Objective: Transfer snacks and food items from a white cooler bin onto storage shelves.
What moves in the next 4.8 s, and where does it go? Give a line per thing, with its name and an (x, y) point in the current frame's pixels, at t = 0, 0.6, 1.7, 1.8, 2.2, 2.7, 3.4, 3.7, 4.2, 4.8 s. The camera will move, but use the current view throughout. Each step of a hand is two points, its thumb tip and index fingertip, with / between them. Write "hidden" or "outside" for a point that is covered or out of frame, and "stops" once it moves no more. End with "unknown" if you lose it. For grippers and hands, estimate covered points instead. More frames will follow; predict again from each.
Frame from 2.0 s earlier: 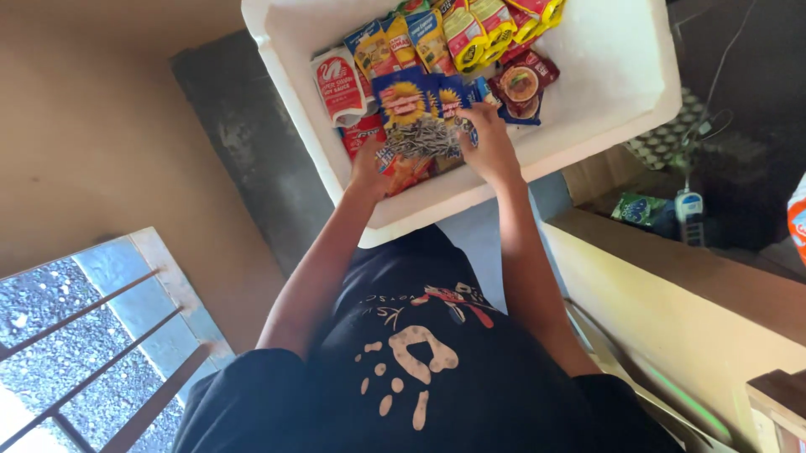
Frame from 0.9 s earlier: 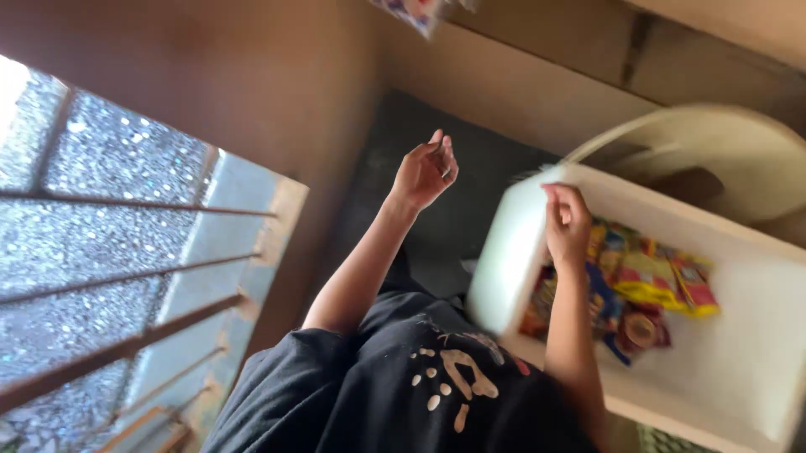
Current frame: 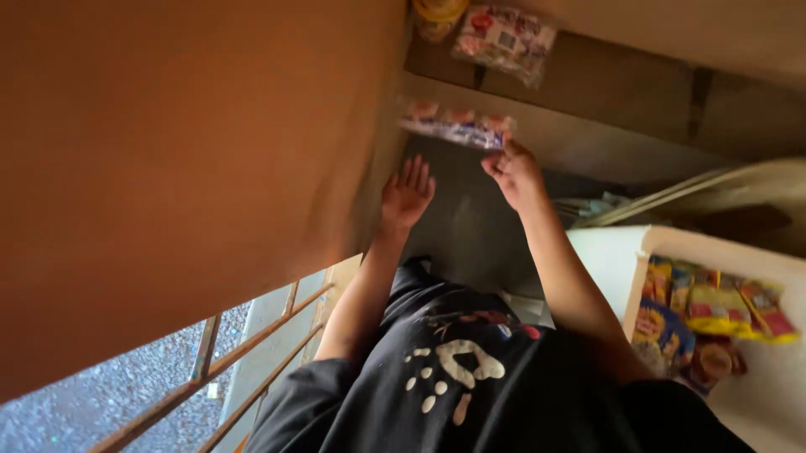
narrow pack of Ajinomoto sachets: (456, 125) (628, 247) (690, 371) (699, 377) (712, 380) stops
large clear Ajinomoto bag: (505, 42) (505, 42) (505, 42) (505, 42) (505, 42) (505, 42) (498, 71) (487, 177) (565, 207) (701, 338)
left hand: (397, 170)/(409, 158) (587, 177)/(636, 189) (653, 342)/(660, 317) (659, 337)/(650, 323) (694, 330)/(701, 328) (493, 200)/(504, 188) (431, 188)/(440, 178) (452, 155)/(481, 152) (519, 190)/(559, 190) (651, 281)/(673, 295)
right hand: (509, 139)/(496, 143) (669, 287)/(639, 260) (654, 378)/(680, 368) (656, 378)/(678, 367) (681, 356)/(711, 340) (528, 226)/(527, 201) (497, 150)/(505, 102) (500, 252)/(488, 213) (594, 271)/(598, 252) (698, 366)/(696, 356)

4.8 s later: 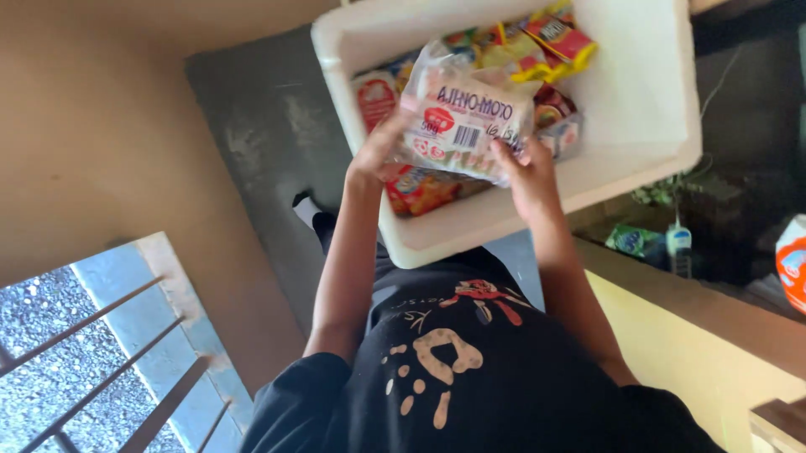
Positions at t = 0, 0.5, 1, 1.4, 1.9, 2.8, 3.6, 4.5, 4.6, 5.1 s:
large clear Ajinomoto bag: (466, 118) (536, 146) (545, 131) stops
yellow instant noodle cup: outside outside outside outside outside hidden (44, 56) outside stops
left hand: (388, 94)/(431, 90) (518, 164)/(515, 162) (457, 124)/(470, 114) (285, 126)/(300, 95) (55, 184)/(49, 162) (31, 94)/(26, 70) (69, 108)/(71, 88) (45, 96)/(50, 74) (28, 90)/(38, 72) outside/(8, 103)
right hand: (495, 144)/(494, 134) (569, 156)/(580, 139) (492, 138)/(498, 96) (347, 162)/(319, 128) (164, 200)/(107, 170) outside (45, 52)/outside (30, 13)/outside outside outside

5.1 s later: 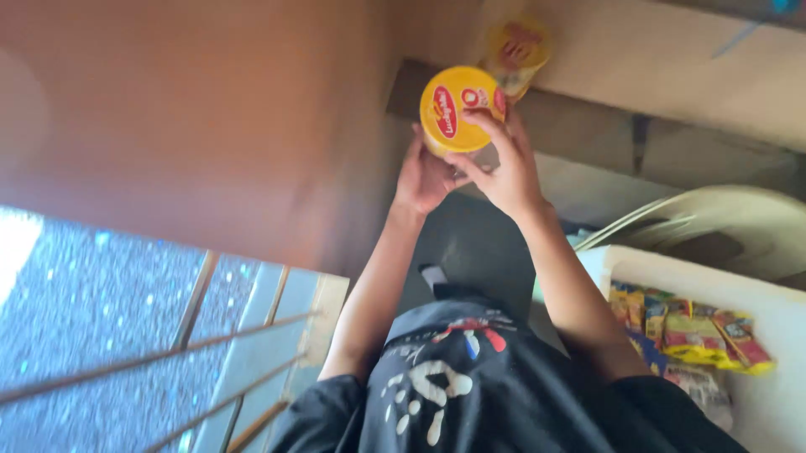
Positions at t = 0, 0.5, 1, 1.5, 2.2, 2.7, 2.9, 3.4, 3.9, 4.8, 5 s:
yellow instant noodle cup: (461, 112) (437, 223) (497, 250) (640, 339) (686, 337) (677, 318) hidden hidden hidden (595, 273) (602, 299)
yellow instant noodle cup: (518, 53) (518, 53) (518, 53) (518, 53) (518, 53) (518, 53) (518, 53) (518, 53) (514, 68) (685, 355) (689, 381)
left hand: (423, 128)/(454, 121) (408, 213)/(440, 206) (471, 265)/(477, 242) (606, 349)/(609, 314) (662, 389)/(654, 364) (630, 333)/(647, 321) (569, 275)/(581, 258) (473, 161)/(480, 149) (462, 158)/(467, 149) (614, 330)/(612, 295) (596, 314)/(612, 280)
right hand: (457, 153)/(471, 114) (450, 243)/(459, 231) (530, 256)/(534, 256) (680, 355)/(677, 343) (725, 363)/(705, 353) (674, 343)/(654, 331) (668, 306)/(646, 293) (530, 115)/(554, 69) (495, 102)/(517, 63) (681, 369)/(696, 347) (695, 390)/(705, 385)

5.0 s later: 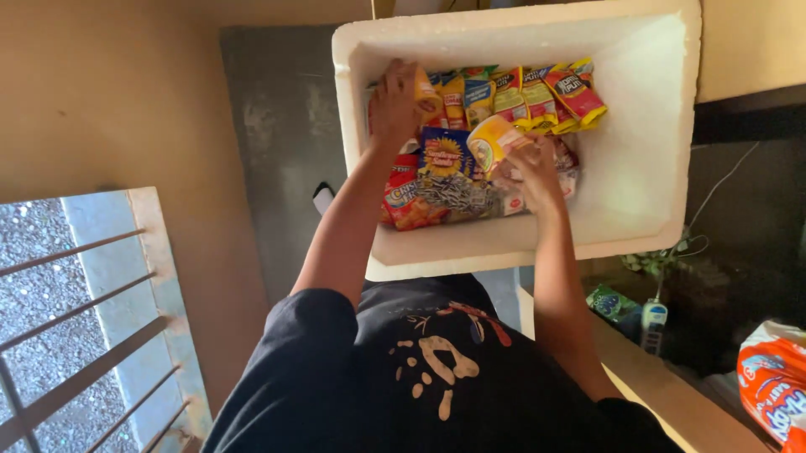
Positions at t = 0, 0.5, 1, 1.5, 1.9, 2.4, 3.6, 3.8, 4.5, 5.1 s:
yellow instant noodle cup: (419, 92) (428, 90) (415, 86) (405, 63) (392, 35) stops
yellow instant noodle cup: (499, 145) (514, 129) (464, 84) (443, 34) stops
yellow instant noodle cup: outside outside outside outside outside outside (406, 78) (451, 104) (481, 40) (503, 35)
left hand: (417, 113)/(412, 64) (429, 114)/(438, 72) (423, 112)/(426, 77) (317, 23)/outside outside outside (388, 50)/(394, 31) (427, 126)/(426, 97) (436, 100)/(443, 71) (436, 37)/outside
right hand: (507, 150)/(524, 139) (517, 136)/(534, 123) (473, 116)/(480, 83) (353, 35)/(337, 6) outside outside (422, 102)/(445, 85) (460, 121)/(481, 115) (493, 56)/(500, 42) (450, 28)/outside

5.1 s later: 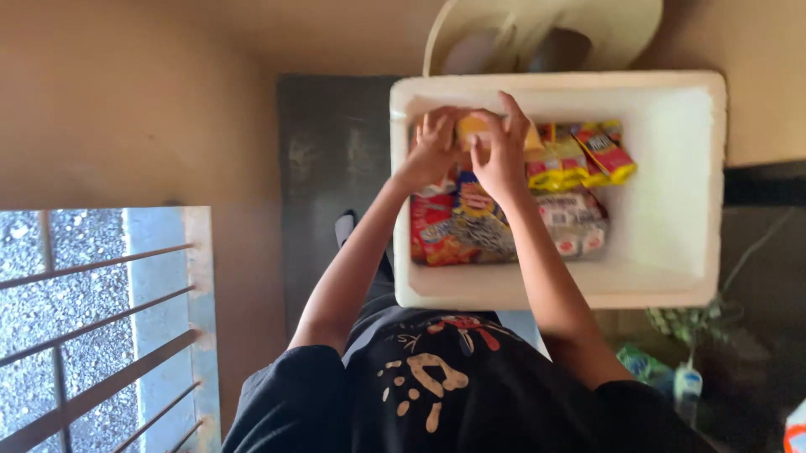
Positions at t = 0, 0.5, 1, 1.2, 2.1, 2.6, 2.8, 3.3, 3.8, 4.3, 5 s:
yellow instant noodle cup: (526, 136) (526, 136) (526, 136) (526, 136) (526, 136) (526, 136) (526, 136) (526, 136) (526, 136) (558, 236) (606, 266)
yellow instant noodle cup: outside outside outside outside (368, 187) (429, 218) (424, 227) (440, 248) (581, 300) (668, 310) (641, 255)
left hand: (464, 146)/(469, 118) (241, 50)/(237, 37) (229, 59)/(237, 58) (240, 74)/(253, 69) (334, 133)/(372, 123) (401, 218)/(411, 182) (411, 228)/(413, 192) (428, 246)/(421, 200) (551, 283)/(544, 239) (560, 262)/(571, 241) (576, 280)/(599, 250)
right hand: (476, 141)/(479, 116) (273, 85)/(232, 52) (247, 47)/(238, 32) (238, 14)/(230, 3) (370, 213)/(383, 132) (446, 211)/(444, 188) (434, 227)/(435, 202) (449, 243)/(449, 217) (567, 318)/(577, 269) (640, 320)/(651, 275) (624, 257)/(622, 228)

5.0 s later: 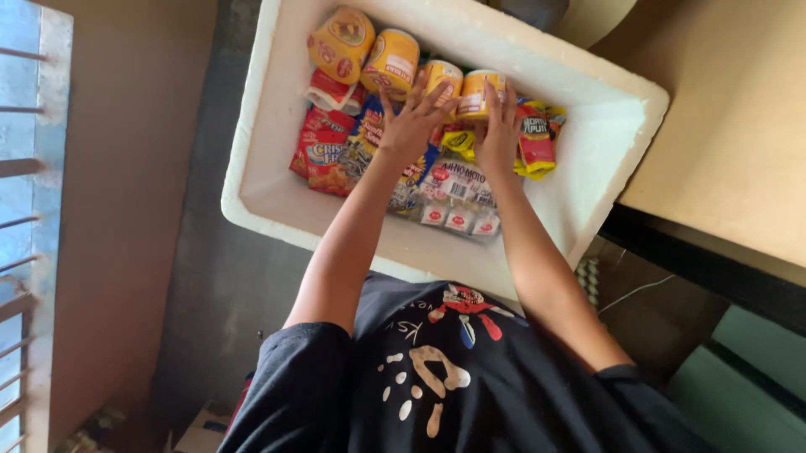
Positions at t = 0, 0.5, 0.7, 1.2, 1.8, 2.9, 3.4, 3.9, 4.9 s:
red coffee sachet: hidden hidden hidden hidden hidden (508, 296) (547, 229) (656, 313) (656, 313)
left hand: (420, 124)/(458, 99) (432, 123)/(443, 102) (434, 122)/(443, 112) outside outside (441, 178)/(446, 163) (419, 154)/(419, 138) (451, 84)/(457, 87) outside
right hand: (479, 123)/(491, 79) (475, 146)/(467, 112) (475, 143)/(464, 110) unknown

